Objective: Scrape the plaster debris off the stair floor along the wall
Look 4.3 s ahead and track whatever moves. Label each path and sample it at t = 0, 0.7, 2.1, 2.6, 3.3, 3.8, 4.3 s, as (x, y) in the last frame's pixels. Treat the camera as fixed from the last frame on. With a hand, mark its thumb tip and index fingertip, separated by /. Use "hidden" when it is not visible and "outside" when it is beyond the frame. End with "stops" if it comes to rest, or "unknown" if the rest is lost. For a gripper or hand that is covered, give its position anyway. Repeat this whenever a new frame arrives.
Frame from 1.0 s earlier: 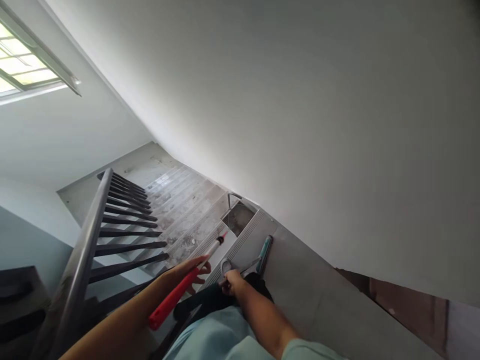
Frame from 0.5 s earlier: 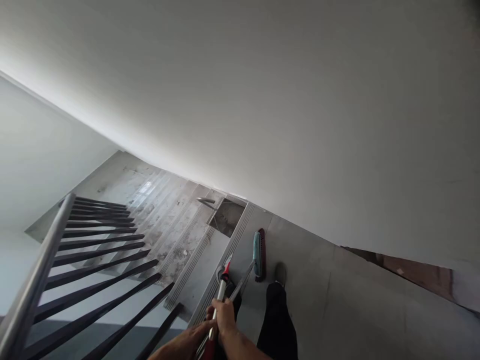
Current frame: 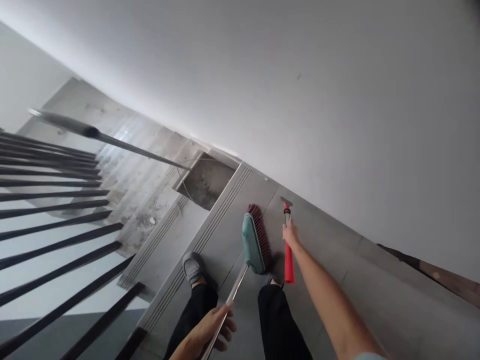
red-handled scraper: (288, 243) (281, 218) (293, 235) (288, 229) (282, 221) (276, 225) (276, 213)
teal broom with red bristles: (253, 245) (252, 241) (249, 239) (251, 237) stops
left hand: (231, 302)/(232, 319) (237, 301)/(237, 316) (236, 297)/(236, 304) stops
right hand: (285, 225)/(289, 221) (276, 209)/(278, 210) (288, 222)/(290, 213) unknown

